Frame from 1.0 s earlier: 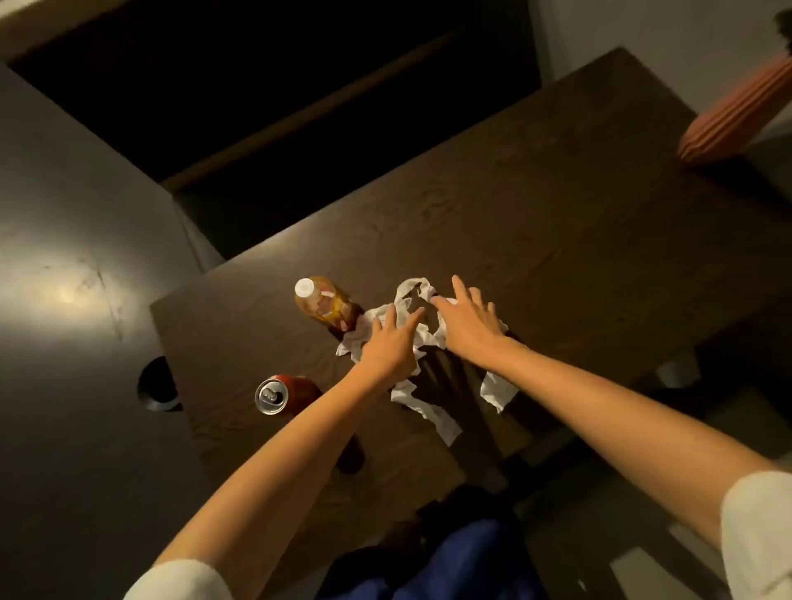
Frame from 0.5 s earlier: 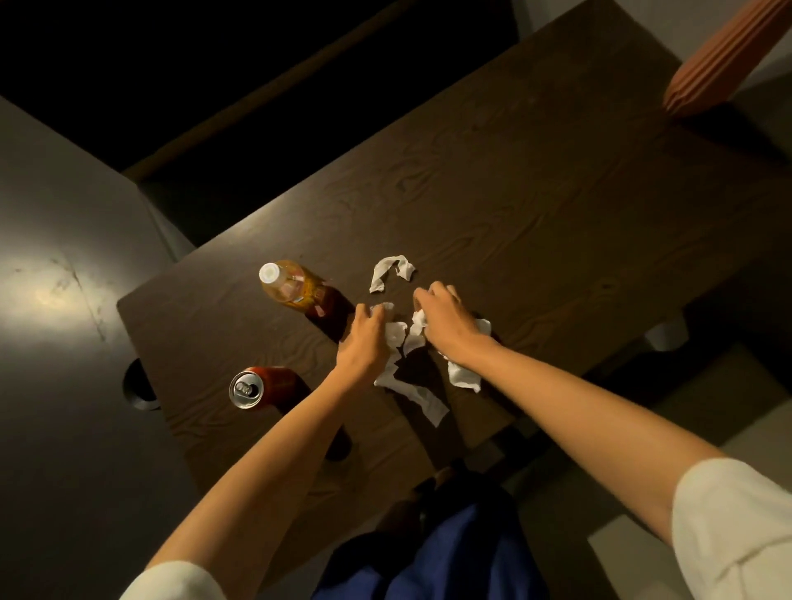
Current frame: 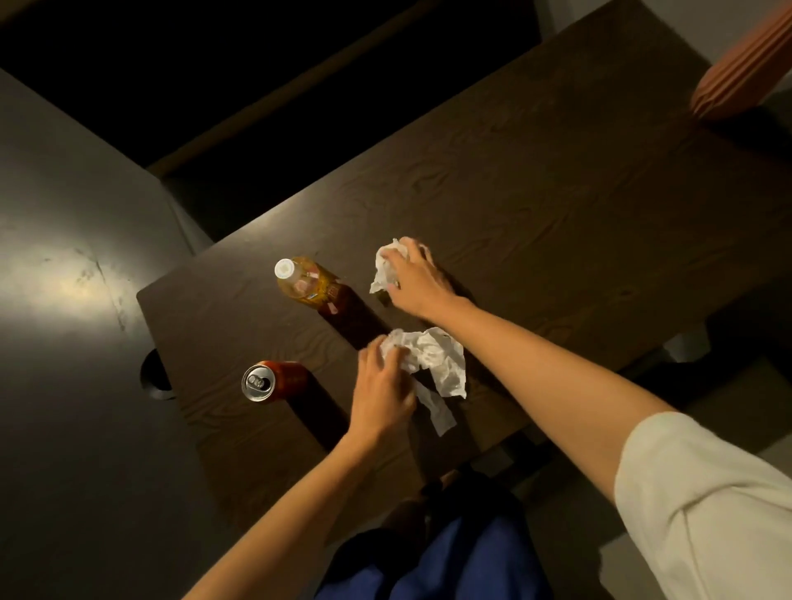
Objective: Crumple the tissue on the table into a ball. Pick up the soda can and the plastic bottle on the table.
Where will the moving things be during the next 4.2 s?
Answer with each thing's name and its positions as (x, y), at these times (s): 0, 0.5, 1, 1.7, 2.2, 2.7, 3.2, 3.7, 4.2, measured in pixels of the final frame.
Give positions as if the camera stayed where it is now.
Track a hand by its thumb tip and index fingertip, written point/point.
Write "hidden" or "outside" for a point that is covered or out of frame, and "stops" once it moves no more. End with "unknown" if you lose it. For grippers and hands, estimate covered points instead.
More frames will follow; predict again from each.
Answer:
red soda can: (273, 380) (273, 380) (273, 380) (273, 380) (271, 371) (129, 379) (5, 458) (65, 451) (85, 416)
plastic bottle with white cap: (311, 283) (311, 283) (311, 283) (310, 299) (309, 310) (208, 371) (142, 426) (281, 435) (261, 440)
large crumpled white tissue wad: (441, 359) (428, 351) (413, 344) (242, 280) (260, 281) (92, 359) (2, 437) (215, 417) (215, 412)
small crumpled white tissue: (398, 350) (382, 379) (346, 297) (205, 359) (227, 361) (58, 381) outside outside (23, 406)
left hand: (413, 384)/(407, 344) (402, 403)/(411, 361) (343, 332)/(349, 331) (280, 367)/(217, 367) (288, 381)/(237, 374) (144, 384)/(80, 386) outside (53, 482)/(29, 452) (79, 443)/(51, 421)
right hand: (392, 286)/(385, 259) (424, 315)/(400, 298) (415, 360)/(405, 334) (236, 286)/(263, 246) (271, 282)/(276, 266) (125, 351)/(130, 329) (40, 397)/(78, 380) (207, 392)/(249, 380) (220, 389)/(240, 376)

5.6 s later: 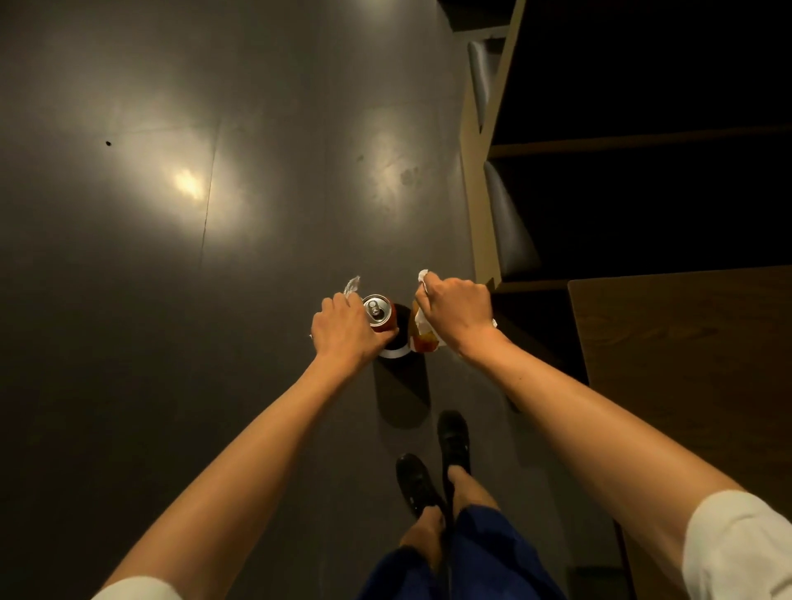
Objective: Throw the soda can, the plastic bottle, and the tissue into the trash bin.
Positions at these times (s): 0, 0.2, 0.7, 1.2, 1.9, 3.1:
red soda can: (380, 314) (372, 312) (373, 303) (376, 329) (375, 333) hidden
plastic bottle with white cap: (424, 334) (407, 317) (394, 298) (392, 320) (388, 316) hidden
large crumpled white tissue wad: (426, 303) (415, 296) (400, 289) (398, 315) (398, 331) (390, 323)
small crumpled white tissue: (351, 287) (346, 290) (347, 292) (348, 328) (348, 341) (370, 318)
left hand: (396, 329)/(352, 305) (386, 328)/(348, 307) (382, 307)/(349, 307) (384, 328)/(355, 335) (378, 333)/(356, 345) (379, 320)/(376, 316)
right hand: (422, 284)/(431, 283) (412, 284)/(420, 283) (396, 281)/(403, 284) (396, 314)/(400, 310) (398, 323)/(402, 330) (393, 309)/(401, 312)

